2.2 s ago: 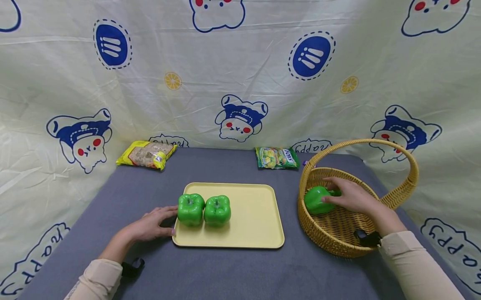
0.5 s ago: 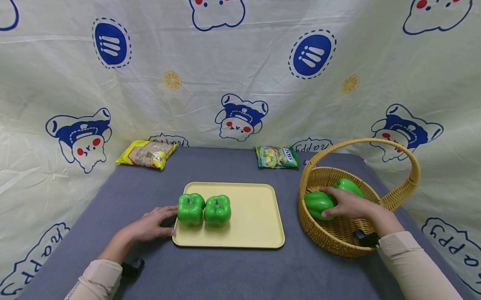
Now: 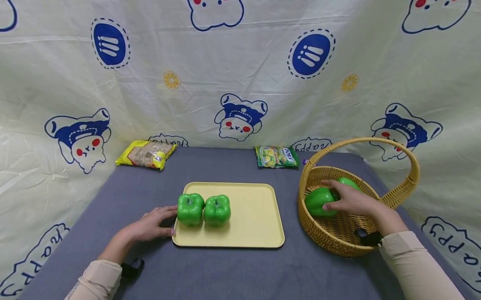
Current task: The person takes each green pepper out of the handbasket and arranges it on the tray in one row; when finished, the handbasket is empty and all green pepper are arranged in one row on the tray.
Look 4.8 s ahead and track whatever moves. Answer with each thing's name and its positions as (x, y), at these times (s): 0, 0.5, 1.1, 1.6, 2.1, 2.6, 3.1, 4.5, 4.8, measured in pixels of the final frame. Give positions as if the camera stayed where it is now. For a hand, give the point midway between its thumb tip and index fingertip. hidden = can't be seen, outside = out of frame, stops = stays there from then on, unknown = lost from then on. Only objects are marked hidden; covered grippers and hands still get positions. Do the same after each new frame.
green bell pepper: (321, 202) (320, 200) (318, 200) (318, 200) (324, 193) (326, 190) (325, 193) (284, 211) (272, 210)
right hand: (328, 193) (325, 190) (320, 190) (320, 189) (328, 183) (332, 181) (333, 186) (289, 205) (276, 204)

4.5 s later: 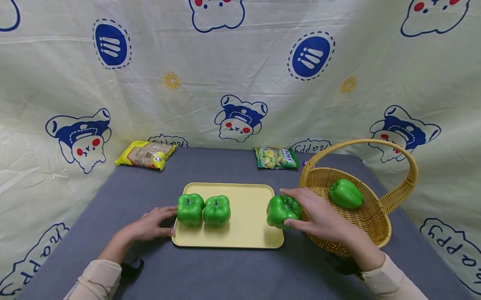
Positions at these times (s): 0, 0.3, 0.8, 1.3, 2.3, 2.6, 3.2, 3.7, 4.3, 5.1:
green bell pepper: (283, 212) (272, 210) (255, 210) (246, 208) (243, 211) stops
right hand: (289, 206) (276, 204) (259, 204) (251, 202) (247, 205) (247, 206) (249, 205) (265, 200) (298, 192) (332, 177)

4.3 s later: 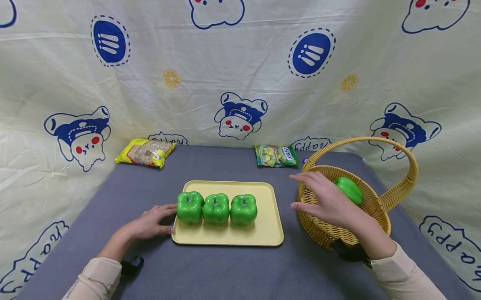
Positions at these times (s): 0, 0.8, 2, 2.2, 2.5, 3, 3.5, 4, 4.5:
green bell pepper: (347, 191) (344, 192) (344, 192) (344, 192) (344, 192) (343, 192) (337, 196) (333, 198) (333, 199)
right hand: (298, 190) (332, 175) (341, 177) (341, 178) (343, 181) (343, 183) (335, 189) (330, 193) (331, 194)

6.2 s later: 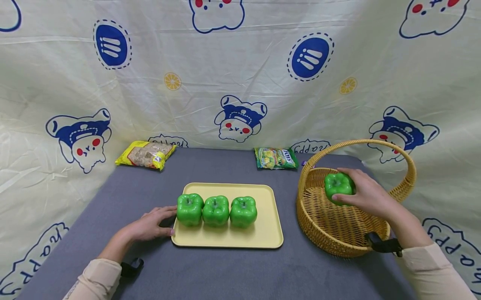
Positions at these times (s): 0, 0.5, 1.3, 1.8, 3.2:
green bell pepper: (339, 187) (335, 192) (318, 200) (296, 203) (269, 210)
right hand: (341, 182) (337, 186) (322, 197) (302, 200) (274, 207)

